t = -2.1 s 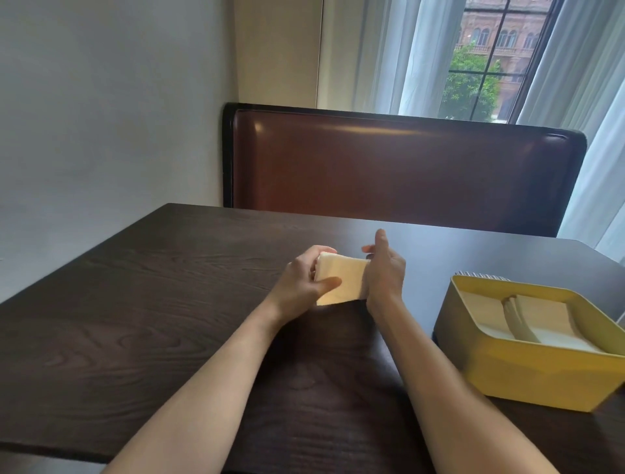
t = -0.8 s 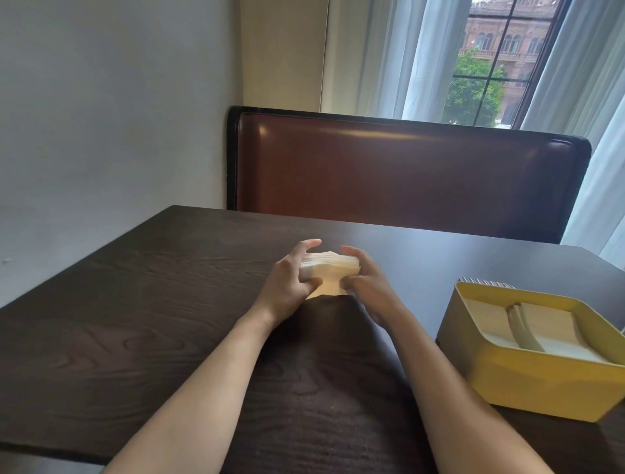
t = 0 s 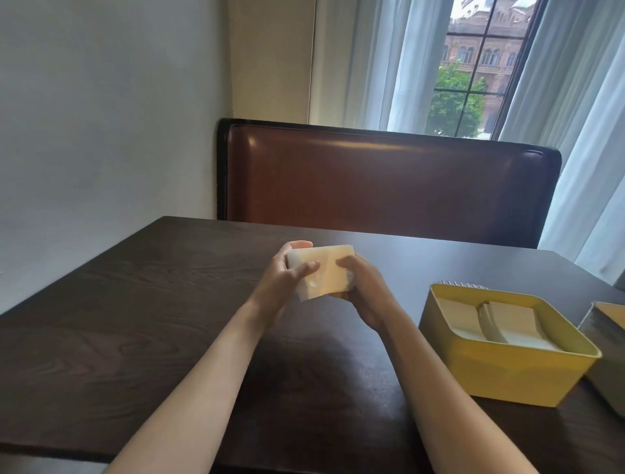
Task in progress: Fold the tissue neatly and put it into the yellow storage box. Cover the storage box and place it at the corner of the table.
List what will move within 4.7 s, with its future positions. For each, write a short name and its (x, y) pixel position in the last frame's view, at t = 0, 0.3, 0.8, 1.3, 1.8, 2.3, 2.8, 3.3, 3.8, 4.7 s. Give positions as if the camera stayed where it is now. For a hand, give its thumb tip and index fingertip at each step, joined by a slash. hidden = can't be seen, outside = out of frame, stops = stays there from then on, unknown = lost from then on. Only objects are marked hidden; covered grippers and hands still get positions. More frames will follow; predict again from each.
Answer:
stack of folded tissues: (322, 271) (348, 262) (430, 276) (487, 267) (477, 307) (477, 315) (469, 308) (528, 302) (537, 324) (537, 324)
left hand: (321, 262)/(315, 246) (337, 249)/(334, 242) (414, 259)/(420, 268) (455, 250)/(454, 251) (445, 248)/(447, 260) (477, 245)/(468, 274) (445, 227)/(454, 258) (481, 231)/(484, 259) (515, 251)/(506, 287) (474, 223)/(471, 263)
right hand: (337, 263)/(329, 258) (364, 252)/(357, 251) (435, 243)/(431, 240) (487, 260)/(482, 262) (478, 310)/(479, 313) (482, 295)/(490, 311) (472, 301)/(476, 306) (527, 290)/(524, 290) (531, 277)/(535, 289) (521, 243)/(510, 273)

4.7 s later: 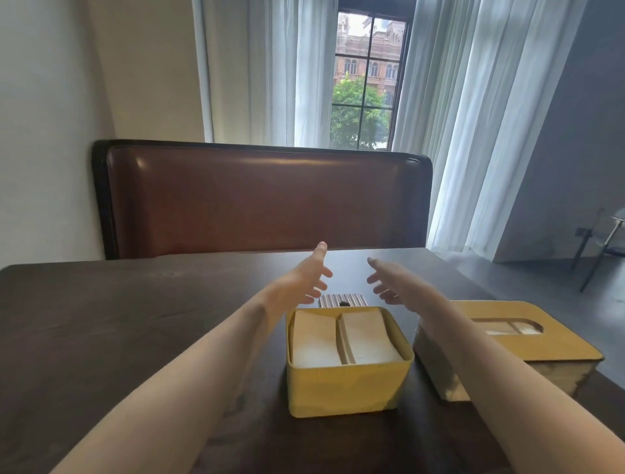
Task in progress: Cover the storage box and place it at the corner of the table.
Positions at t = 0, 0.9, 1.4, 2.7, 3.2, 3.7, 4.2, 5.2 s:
yellow storage box: (348, 364) (348, 364) (348, 364) (348, 364) (348, 364) (335, 358) (147, 322) outside
pink ribbed slotted lid: (343, 301) (346, 287) (338, 245) (342, 336) (341, 332) (333, 327) (140, 289) outside
left hand: (325, 244)/(334, 278) (306, 243)/(319, 274) (309, 200)/(324, 229) (289, 297)/(293, 297) (299, 298)/(294, 297) (278, 296)/(299, 312) (57, 275)/(102, 281) outside
right hand: (368, 256)/(367, 282) (355, 267)/(349, 281) (330, 216)/(318, 226) (368, 303)/(373, 300) (366, 310)/(362, 300) (377, 297)/(369, 325) (172, 248)/(189, 270) outside

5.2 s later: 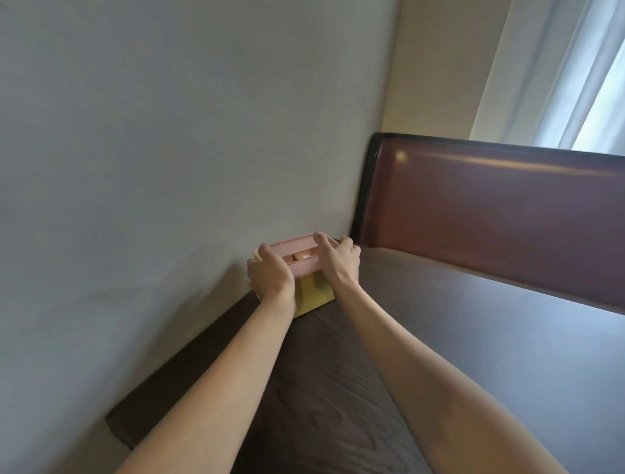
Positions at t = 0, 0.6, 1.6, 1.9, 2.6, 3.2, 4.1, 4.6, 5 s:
yellow storage box: (306, 277) (290, 267) stops
pink ribbed slotted lid: (301, 255) (288, 245) stops
clear tissue box with wooden lid: hidden hidden hidden hidden hidden hidden (567, 435) (297, 352) (239, 326)
left hand: (260, 242)/(267, 252) (265, 237)/(279, 246) (452, 265)/(474, 275) outside unknown
right hand: (316, 232)/(339, 237) (301, 233)/(311, 240) (580, 280)/(544, 291) outside unknown

